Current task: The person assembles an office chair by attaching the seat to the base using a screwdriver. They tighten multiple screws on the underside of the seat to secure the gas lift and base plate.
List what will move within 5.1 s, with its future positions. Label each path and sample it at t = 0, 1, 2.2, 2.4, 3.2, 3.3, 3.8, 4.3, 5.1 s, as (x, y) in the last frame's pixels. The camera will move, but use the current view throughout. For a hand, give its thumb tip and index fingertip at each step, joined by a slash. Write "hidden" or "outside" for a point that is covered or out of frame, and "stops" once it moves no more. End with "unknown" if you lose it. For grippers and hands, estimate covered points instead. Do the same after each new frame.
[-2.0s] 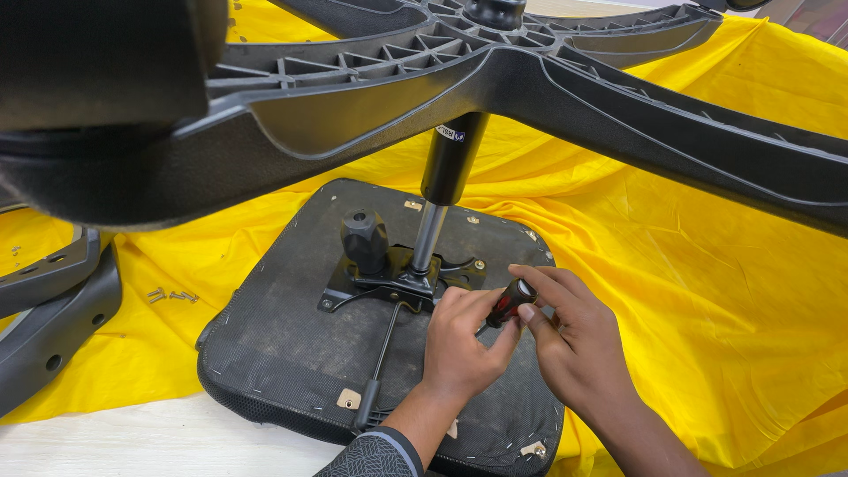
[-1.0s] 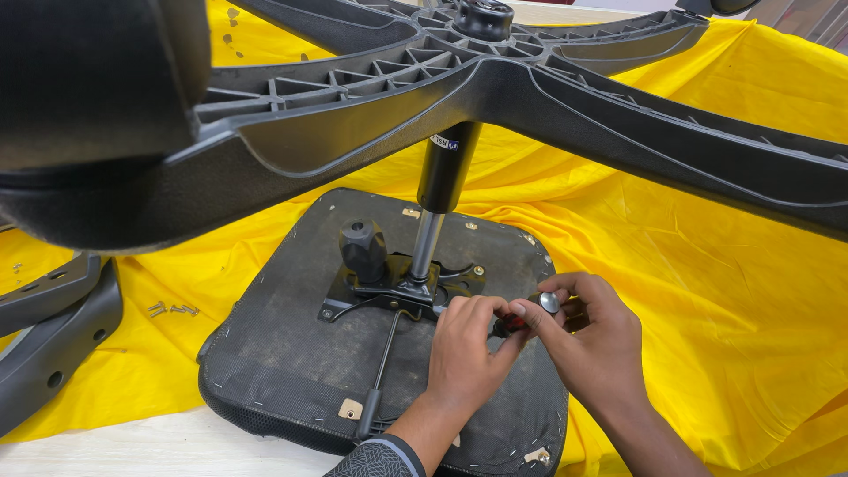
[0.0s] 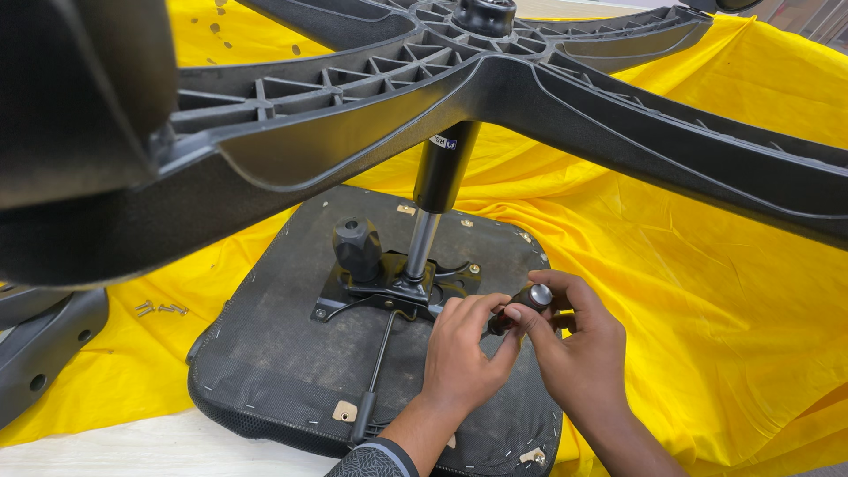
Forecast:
red and black screwdriver: (514, 311) (511, 314) (506, 308) (509, 304) (495, 303) (493, 304) (502, 307) (512, 312) (506, 307)
right hand: (512, 310)/(532, 279) (513, 306)/(528, 275) (511, 299)/(529, 275) (520, 299)/(530, 271) (500, 298)/(505, 271) (496, 297)/(496, 267) (505, 295)/(522, 276) (515, 296)/(532, 277) (515, 298)/(526, 272)

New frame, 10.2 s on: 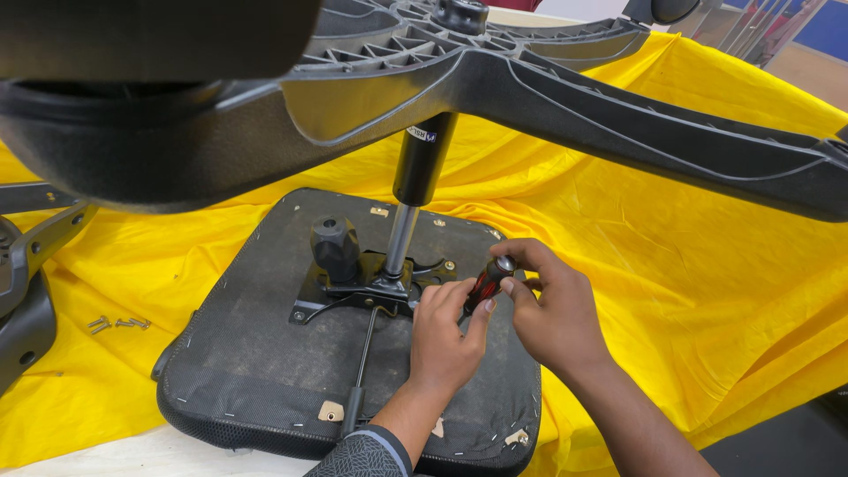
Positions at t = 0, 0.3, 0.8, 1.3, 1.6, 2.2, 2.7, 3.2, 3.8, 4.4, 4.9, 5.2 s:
red and black screwdriver: (485, 286) (483, 289) (481, 283) (492, 288) (492, 294) (469, 288) (477, 281) (479, 282) (480, 282) (470, 275) (480, 283) (479, 284)
right hand: (506, 281)/(499, 252) (494, 281)/(503, 258) (502, 278)/(491, 248) (515, 290)/(500, 252) (490, 282)/(507, 255) (468, 291)/(465, 248) (472, 291)/(463, 251) (484, 287)/(473, 244) (483, 284)/(475, 248) (469, 281)/(487, 261) (478, 280)/(483, 248) (481, 284)/(479, 252)

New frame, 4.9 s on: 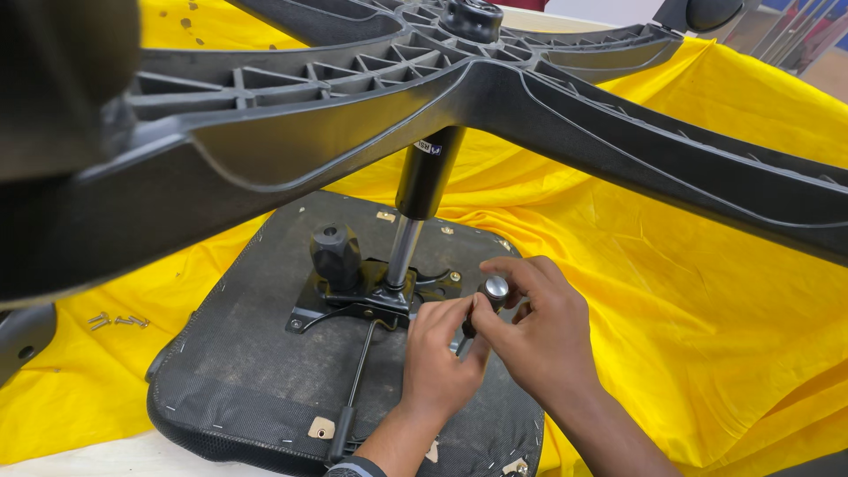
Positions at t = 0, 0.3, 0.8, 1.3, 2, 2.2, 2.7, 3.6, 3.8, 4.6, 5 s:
red and black screwdriver: (482, 305) (482, 305) (484, 310) (486, 311) (489, 306) (489, 308) (494, 304) (491, 308) (492, 318) (511, 319) (512, 318)
left hand: (491, 332)/(481, 298) (489, 333)/(482, 301) (490, 333)/(481, 303) (491, 337)/(481, 302) (490, 334)/(481, 303) (495, 333)/(482, 305) (496, 332)/(487, 309) (494, 336)/(485, 307) (495, 344)/(485, 313) (465, 358)/(455, 359) (448, 338)/(442, 334)
right hand: (480, 303)/(488, 269) (483, 307)/(484, 272) (482, 309)/(495, 279) (497, 306)/(493, 272) (486, 311)/(496, 275) (489, 310)/(497, 274) (485, 305)/(501, 272) (482, 312)/(501, 270) (491, 311)/(504, 281) (517, 311)/(527, 280) (524, 304)/(534, 278)

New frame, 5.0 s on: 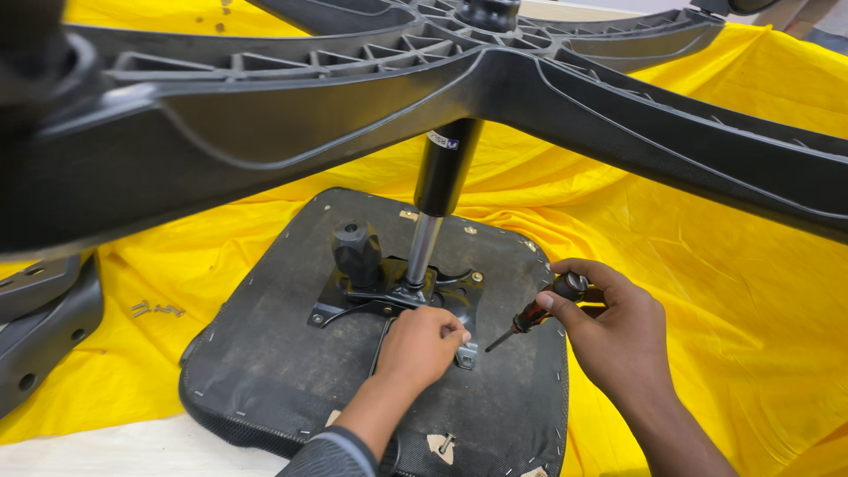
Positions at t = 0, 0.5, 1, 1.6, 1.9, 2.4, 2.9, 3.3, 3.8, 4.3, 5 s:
red and black screwdriver: (533, 315) (515, 327) (516, 338) (513, 343) (523, 345) (529, 341) (515, 358) (530, 361) (591, 345) (588, 367) (585, 370)
small metal screw: (453, 329) hidden hidden (151, 315) stops
left hand: (467, 334)/(461, 330) (153, 329)/(151, 333) (180, 282)/(163, 269) (477, 391)/(477, 346) (485, 382)/(480, 380) (472, 379)/(470, 380) (456, 406)/(470, 408) (477, 390)/(471, 384) (534, 387)/(529, 369) (478, 187)/(415, 146) (444, 167)/(421, 165)
right hand: (545, 301)/(557, 275) (525, 310)/(536, 282) (525, 324)/(538, 296) (525, 332)/(540, 301) (535, 333)/(550, 302) (547, 329)/(572, 298) (516, 344)/(542, 309) (544, 345)/(562, 341) (601, 353)/(619, 332) (588, 373)/(605, 350) (582, 379)/(593, 353)

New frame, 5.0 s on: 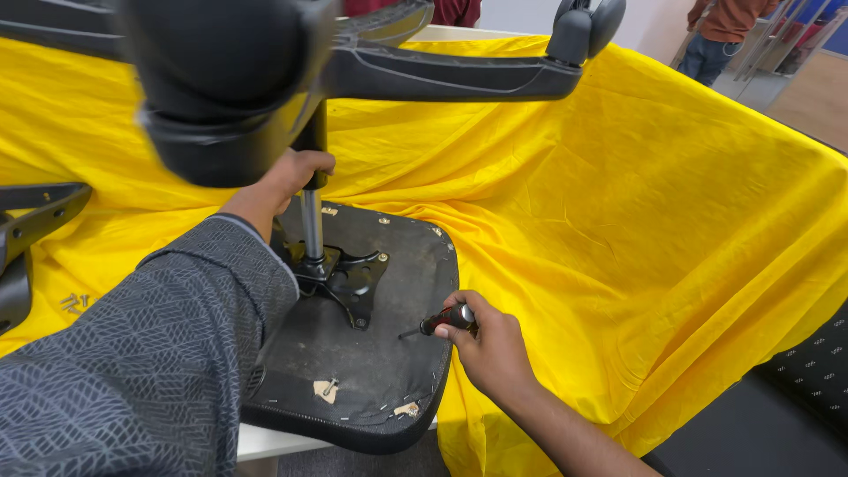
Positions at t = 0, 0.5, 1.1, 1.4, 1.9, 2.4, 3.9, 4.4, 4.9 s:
red and black screwdriver: (441, 322) (439, 321) (441, 318) (431, 303) (415, 292) (409, 227) (479, 373) (448, 416) (379, 440)
left hand: (329, 168)/(312, 169) (324, 180)/(329, 159) (381, 302)/(358, 255) (417, 376)/(404, 322) (417, 371)/(408, 331) (422, 342)/(404, 306) (404, 406)/(401, 402) (346, 358)/(359, 366) (162, 326)/(151, 315)
right hand: (438, 330)/(449, 308) (426, 337)/(443, 308) (442, 328)/(447, 305) (424, 303)/(437, 283) (405, 288)/(418, 265) (404, 223)/(422, 208) (498, 361)/(511, 353) (474, 430)/(477, 422) (349, 424)/(370, 455)

